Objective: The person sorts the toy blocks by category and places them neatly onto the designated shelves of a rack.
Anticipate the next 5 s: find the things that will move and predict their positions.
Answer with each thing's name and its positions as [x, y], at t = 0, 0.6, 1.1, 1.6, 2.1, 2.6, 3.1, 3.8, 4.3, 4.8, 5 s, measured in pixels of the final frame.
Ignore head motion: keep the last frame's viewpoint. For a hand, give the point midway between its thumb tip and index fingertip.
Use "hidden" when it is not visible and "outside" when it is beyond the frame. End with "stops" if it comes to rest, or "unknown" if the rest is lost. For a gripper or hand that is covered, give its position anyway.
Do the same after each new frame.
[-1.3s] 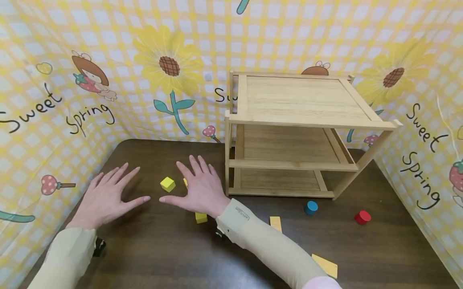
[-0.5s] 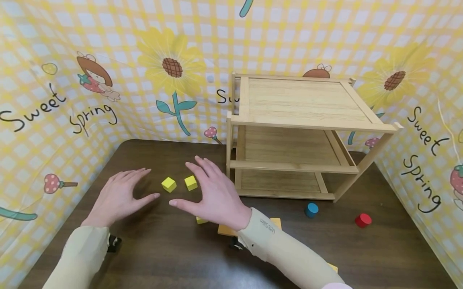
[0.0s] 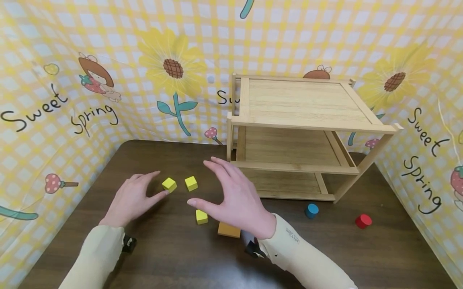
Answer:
yellow cube block: [169, 185] [169, 185] [169, 185] [169, 185] [171, 184] [177, 176] [182, 173] [190, 171] [196, 169] [200, 169] [202, 169]
left hand: [158, 181] [168, 181] [166, 185] [162, 186] [164, 185] [169, 178] [173, 175] [181, 173] [186, 171] [190, 172] [191, 173]
right hand: [191, 180] [234, 168] [296, 146] [355, 135] [391, 133] [394, 134] [372, 136] [369, 139] stops

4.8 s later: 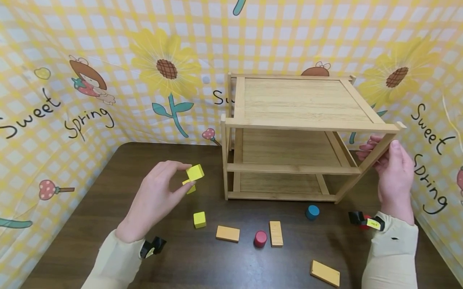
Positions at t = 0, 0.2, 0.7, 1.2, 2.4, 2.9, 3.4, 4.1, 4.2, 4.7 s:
yellow cube block: [195, 173] [198, 173] [201, 173] [204, 174] [229, 156] [251, 144] [265, 136] [261, 119] [260, 116] [256, 106]
left hand: [185, 176] [186, 177] [190, 178] [193, 177] [216, 159] [237, 148] [250, 139] [248, 121] [247, 118] [243, 109]

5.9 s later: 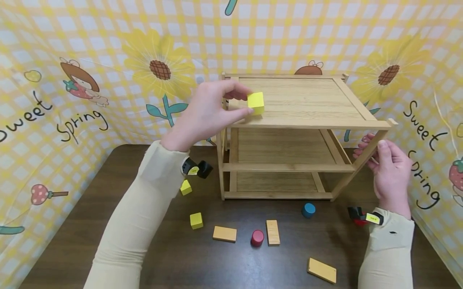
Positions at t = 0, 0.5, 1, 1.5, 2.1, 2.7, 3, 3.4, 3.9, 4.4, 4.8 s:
left hand: [244, 104] [247, 104] [247, 105] [243, 94] [221, 90] [200, 100] [189, 112] [181, 125] [175, 145] [172, 155] [170, 161]

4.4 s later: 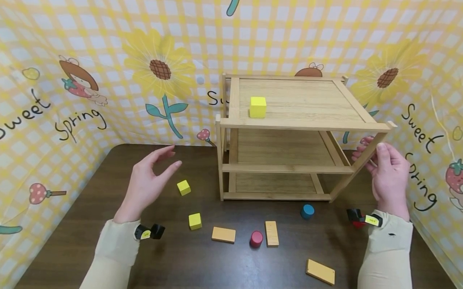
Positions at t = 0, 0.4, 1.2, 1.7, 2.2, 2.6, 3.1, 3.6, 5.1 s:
yellow cube block: [184, 188] [184, 188] [184, 188] [184, 188] [184, 187] [184, 185] [185, 184] [188, 183] [197, 186]
left hand: [171, 155] [169, 162] [174, 177] [175, 185] [175, 188] [175, 186] [175, 185] [178, 185] [187, 188]

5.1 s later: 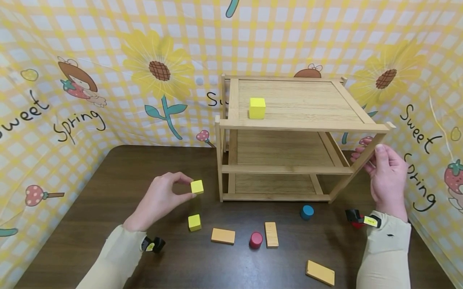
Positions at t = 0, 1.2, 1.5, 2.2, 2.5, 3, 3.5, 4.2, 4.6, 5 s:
yellow cube block: [197, 187] [210, 191] [214, 192] [224, 192] [229, 192] [235, 192] [243, 188] [258, 180] [262, 177] [270, 168]
left hand: [187, 189] [200, 193] [204, 193] [213, 194] [218, 194] [223, 194] [231, 190] [244, 182] [248, 179] [255, 171]

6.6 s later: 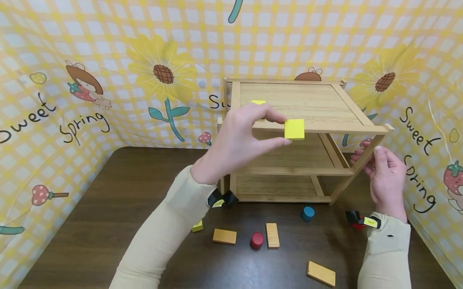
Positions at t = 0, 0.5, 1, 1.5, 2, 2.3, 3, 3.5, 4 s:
yellow cube block: [294, 129] [295, 117] [292, 108] [291, 108] stops
left hand: [279, 133] [280, 120] [278, 110] [278, 109] [277, 109] [277, 106] [277, 94] [274, 104] [268, 130]

